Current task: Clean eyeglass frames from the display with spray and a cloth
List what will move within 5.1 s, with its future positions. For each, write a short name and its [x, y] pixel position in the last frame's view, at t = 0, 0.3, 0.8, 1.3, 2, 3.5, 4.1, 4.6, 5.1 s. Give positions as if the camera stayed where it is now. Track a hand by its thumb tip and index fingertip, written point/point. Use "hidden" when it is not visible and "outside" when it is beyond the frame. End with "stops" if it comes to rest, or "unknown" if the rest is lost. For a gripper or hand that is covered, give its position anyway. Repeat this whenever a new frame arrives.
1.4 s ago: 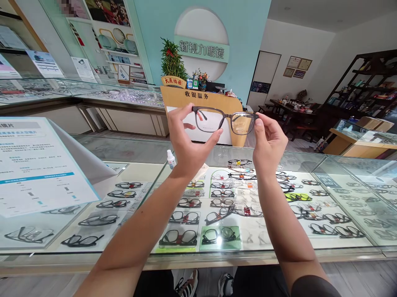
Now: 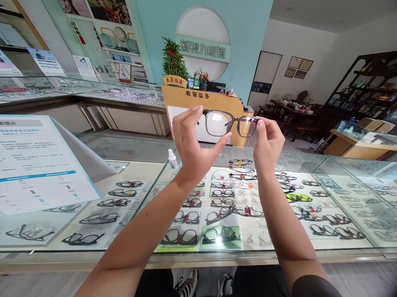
dark-framed eyeglasses with red tag: [232, 124] [233, 125] [232, 125] [227, 120] [226, 120] [225, 122] [226, 134] stops
left hand: [232, 138]/[203, 108] [231, 138]/[206, 108] [230, 138]/[203, 105] [221, 129]/[199, 102] [221, 132]/[192, 104] [220, 132]/[197, 104] [221, 141]/[221, 110] [225, 144]/[215, 108] [225, 142]/[218, 113]
right hand: [261, 120]/[255, 121] [257, 121]/[251, 124] [251, 125]/[247, 132] [260, 123]/[258, 121] [260, 121]/[257, 116] [257, 122]/[251, 117] [232, 137]/[230, 138] [232, 138]/[229, 140] [229, 138]/[226, 140]

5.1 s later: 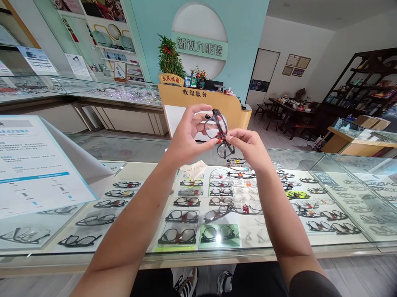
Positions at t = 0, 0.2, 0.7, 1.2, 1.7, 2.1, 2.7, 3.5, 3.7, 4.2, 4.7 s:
dark-framed eyeglasses with red tag: [221, 134] [222, 135] [225, 122] [235, 139] [252, 186] [249, 193] [244, 194] stops
clear-framed eyeglasses with orange tag: [243, 183] [243, 183] [243, 183] [243, 183] [243, 183] [243, 183] [243, 183] [238, 147] [228, 128] [229, 119] [220, 124]
left hand: [221, 141]/[213, 111] [222, 140]/[213, 111] [227, 134]/[226, 135] [230, 143]/[228, 146] [247, 184]/[245, 188] [247, 191]/[244, 195] [249, 187]/[244, 188] [238, 152]/[239, 152] [226, 137]/[230, 132] [221, 132]/[221, 122] [221, 129]/[218, 129]
right hand: [225, 137]/[222, 138] [225, 136]/[223, 137] [227, 133]/[224, 132] [258, 141]/[258, 136] [267, 154]/[267, 154] [263, 156]/[260, 155] [262, 155]/[258, 154] [265, 152]/[262, 151] [241, 144]/[238, 148] [227, 128]/[226, 136] [222, 132]/[220, 138]

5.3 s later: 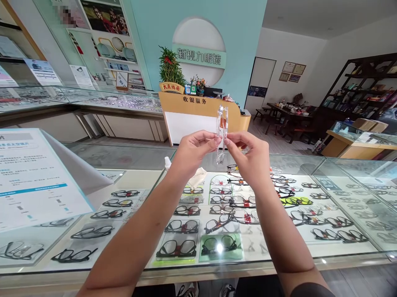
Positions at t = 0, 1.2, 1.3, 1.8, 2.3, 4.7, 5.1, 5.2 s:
clear-framed eyeglasses with orange tag: [221, 134] [217, 133] [215, 133] [215, 130] [216, 131] [225, 134] stops
small white spray bottle: [167, 163] hidden hidden hidden hidden hidden [178, 142] [179, 133]
left hand: [224, 138]/[219, 140] [217, 135]/[215, 137] [216, 134]/[214, 135] [214, 131]/[211, 133] [216, 133]/[214, 135] unknown
right hand: [226, 141]/[222, 140] [260, 128]/[255, 126] [249, 134]/[242, 131] [222, 143]/[219, 136] [224, 141]/[224, 141] [217, 143]/[213, 142] stops

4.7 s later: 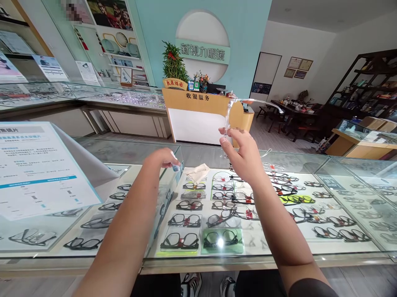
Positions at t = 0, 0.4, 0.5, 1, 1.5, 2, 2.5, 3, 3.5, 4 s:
clear-framed eyeglasses with orange tag: [229, 130] [229, 129] [230, 128] [232, 128] [230, 130] [221, 138] [228, 132] [231, 130] stops
small white spray bottle: hidden [181, 138] [183, 129] [196, 130] [194, 135] [202, 138] [203, 140] [195, 134] [183, 147] [184, 153]
right hand: [221, 139]/[217, 137] [222, 138]/[218, 137] [222, 138]/[218, 136] [224, 137]/[219, 135] [225, 135]/[218, 134] [217, 141]/[207, 146] [228, 132]/[217, 135] [233, 128]/[222, 131] stops

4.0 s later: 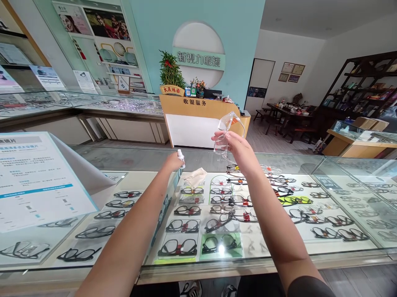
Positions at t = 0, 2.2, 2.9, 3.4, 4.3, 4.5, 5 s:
clear-framed eyeglasses with orange tag: [224, 134] [220, 142] [219, 141] [218, 142] [212, 146] [214, 144] [215, 143]
small white spray bottle: [181, 158] [181, 167] [181, 167] [181, 167] hidden hidden hidden
cream cleaning cloth: [195, 177] [203, 139] [205, 138] [203, 134] [208, 131] [210, 130] [203, 128]
left hand: [187, 159]/[183, 158] [196, 131]/[202, 131] [205, 141]/[205, 130] [191, 149]/[204, 123] [205, 134]/[208, 132] [201, 124]/[207, 130] [194, 119]/[198, 124]
right hand: [224, 132]/[215, 136] [218, 146]/[208, 151] [217, 147]/[207, 151] [217, 148]/[207, 153] [210, 153]/[199, 157] [212, 148]/[201, 152] [213, 147]/[203, 150]

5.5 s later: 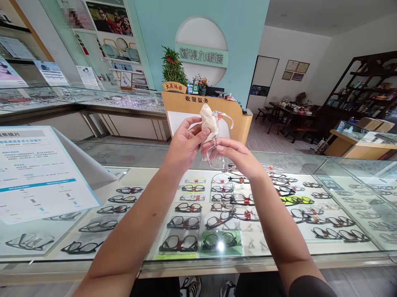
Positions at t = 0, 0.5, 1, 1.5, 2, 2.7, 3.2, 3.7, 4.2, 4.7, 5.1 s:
cream cleaning cloth: [209, 125] [213, 128] [211, 134] [211, 134] [205, 131] [208, 138] [211, 135] [213, 134] [211, 136] [204, 132] [207, 133]
left hand: [212, 129]/[202, 123] [216, 133]/[215, 133] [214, 139]/[215, 134] [211, 131]/[213, 136] [214, 130]/[210, 136] [204, 120]/[208, 136] [219, 134]/[216, 136] [219, 136]/[218, 136] [207, 123]/[210, 138] [211, 127]/[209, 135] [202, 122]/[208, 132]
right hand: [214, 147]/[202, 151] [216, 146]/[204, 151] [218, 143]/[208, 155] [217, 143]/[208, 156] [209, 148]/[200, 162] [210, 152]/[207, 168] [217, 145]/[212, 162] [219, 141]/[212, 158] [213, 145]/[209, 163] [209, 145]/[201, 165] [211, 144]/[204, 161]

